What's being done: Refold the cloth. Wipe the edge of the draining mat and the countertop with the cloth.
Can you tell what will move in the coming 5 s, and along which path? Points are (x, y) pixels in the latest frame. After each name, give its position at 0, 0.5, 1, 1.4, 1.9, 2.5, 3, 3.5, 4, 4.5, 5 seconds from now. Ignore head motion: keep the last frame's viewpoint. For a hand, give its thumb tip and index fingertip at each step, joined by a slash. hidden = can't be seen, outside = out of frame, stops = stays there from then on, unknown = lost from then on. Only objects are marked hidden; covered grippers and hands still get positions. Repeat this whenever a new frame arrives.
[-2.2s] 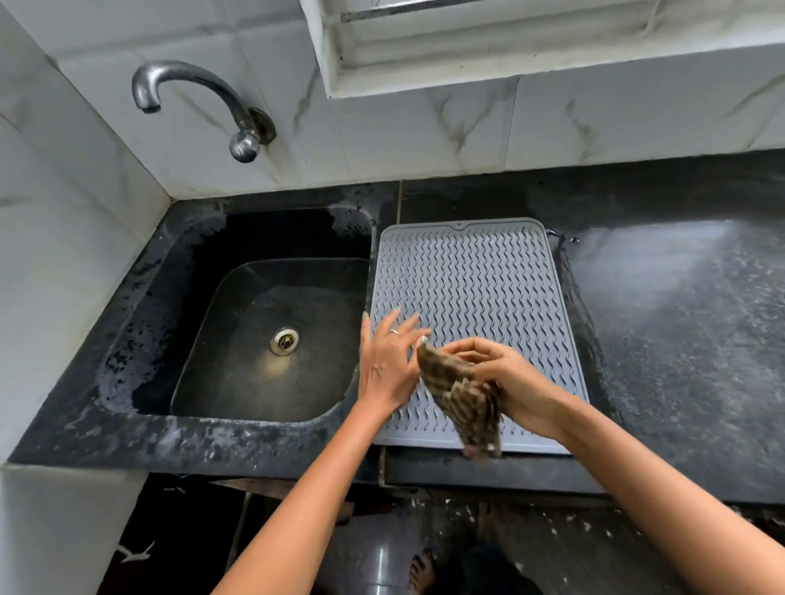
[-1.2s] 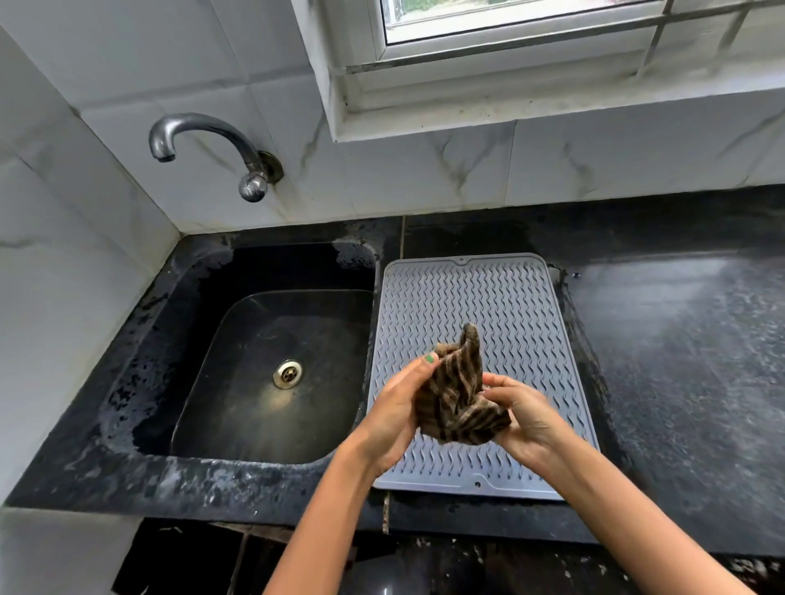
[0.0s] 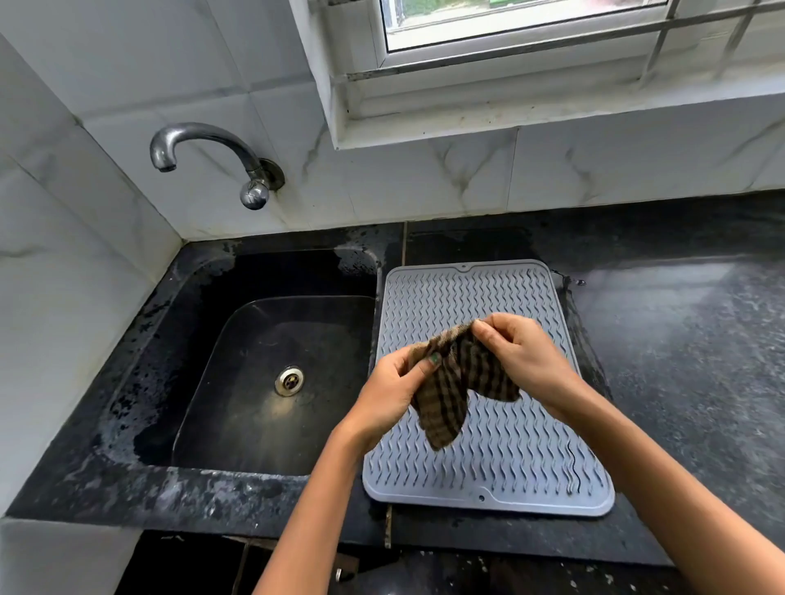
brown checkered cloth: (456, 378) (465, 378) (447, 385) (463, 345) (456, 337) (448, 261) (432, 255) (418, 279) (418, 344) (427, 335) (436, 281)
left hand: (438, 352)/(451, 353) (450, 378)/(442, 327) (424, 356)/(427, 341) (468, 342)/(462, 325) (450, 319)/(461, 314) (392, 274)/(376, 267) (395, 272)/(369, 264) (390, 270)/(367, 266) (398, 271)/(366, 267) (393, 272)/(357, 272) (394, 272)/(363, 274)
right hand: (471, 320)/(474, 347) (479, 336)/(457, 306) (490, 356)/(480, 317) (459, 303)/(453, 277) (434, 315)/(440, 312) (430, 272)/(408, 266) (424, 261)/(408, 245) (411, 278)/(392, 272) (401, 350)/(396, 356) (403, 358)/(386, 341) (412, 283)/(401, 267)

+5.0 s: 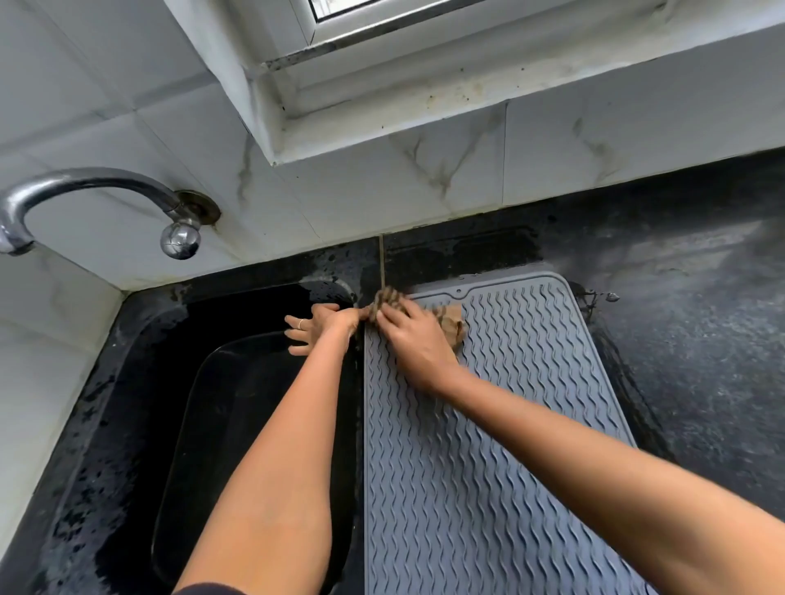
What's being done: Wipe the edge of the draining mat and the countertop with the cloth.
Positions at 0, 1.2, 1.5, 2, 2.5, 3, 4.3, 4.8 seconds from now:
brown checkered cloth: (427, 319) (434, 393) (434, 501) (435, 488) (442, 510) (429, 550) (426, 590) (495, 587)
left hand: (373, 307)/(338, 312) (395, 323)/(394, 336) (401, 324)/(392, 318) (404, 349)/(397, 348) (440, 395)/(401, 374) (418, 421)/(407, 406) (374, 537)/(371, 515) outside/(391, 547)
right hand: (396, 328)/(380, 306) (417, 397)/(391, 345) (412, 546)/(371, 536) (408, 523)/(370, 497) (397, 526)/(360, 483) (425, 557)/(378, 498) outside/(392, 559) outside

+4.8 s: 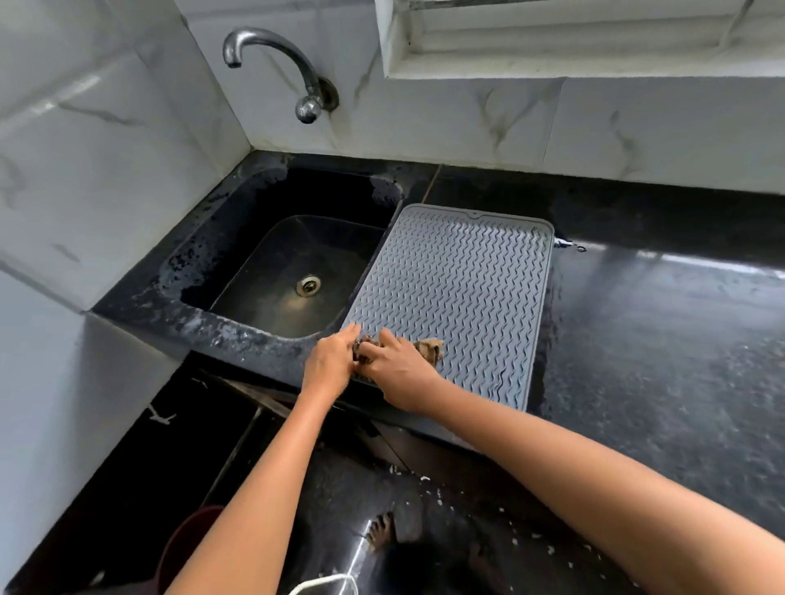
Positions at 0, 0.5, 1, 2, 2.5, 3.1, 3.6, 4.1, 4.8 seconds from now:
brown checkered cloth: (407, 353) (494, 373) (496, 381) (561, 363) (562, 272) (543, 252) (446, 186) (535, 203) (436, 217)
left hand: (351, 344)/(358, 326) (341, 358)/(358, 321) (426, 358)/(411, 323) (521, 433)/(515, 389) (521, 401)/(504, 370) (529, 338)/(525, 345) (435, 230)/(418, 203) (427, 237)/(410, 211) (404, 191)/(403, 195)
right hand: (374, 374)/(356, 362) (496, 385)/(494, 396) (497, 386)/(463, 388) (534, 364)/(523, 343) (545, 274)/(537, 261) (538, 254)/(524, 234) (452, 192)/(433, 176) (504, 205)/(497, 211) (424, 206)/(416, 189)

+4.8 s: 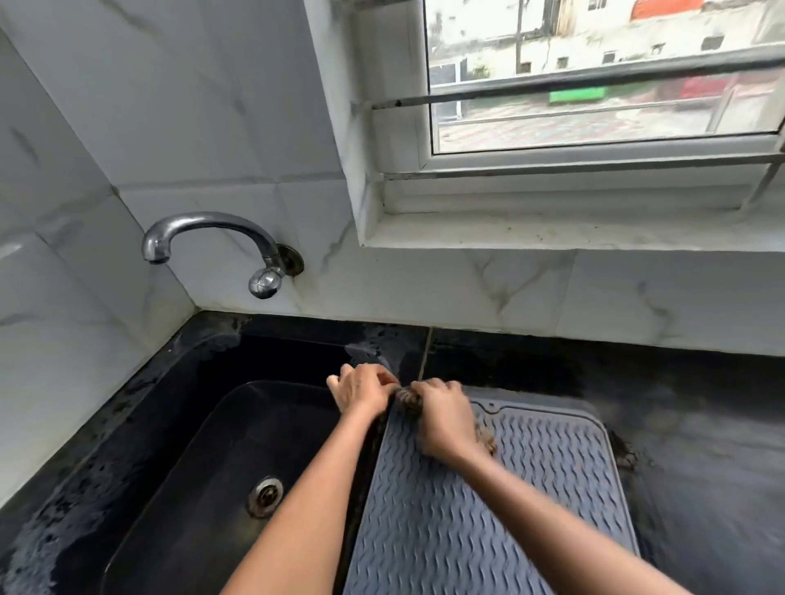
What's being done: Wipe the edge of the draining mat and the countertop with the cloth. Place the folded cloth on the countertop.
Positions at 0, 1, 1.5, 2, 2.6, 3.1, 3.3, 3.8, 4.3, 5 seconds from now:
brown checkered cloth: (444, 420) (483, 518) outside outside outside outside outside outside outside outside
left hand: (395, 377)/(392, 380) (405, 383)/(397, 383) (428, 433)/(438, 454) (589, 591)/outside outside outside outside outside outside outside

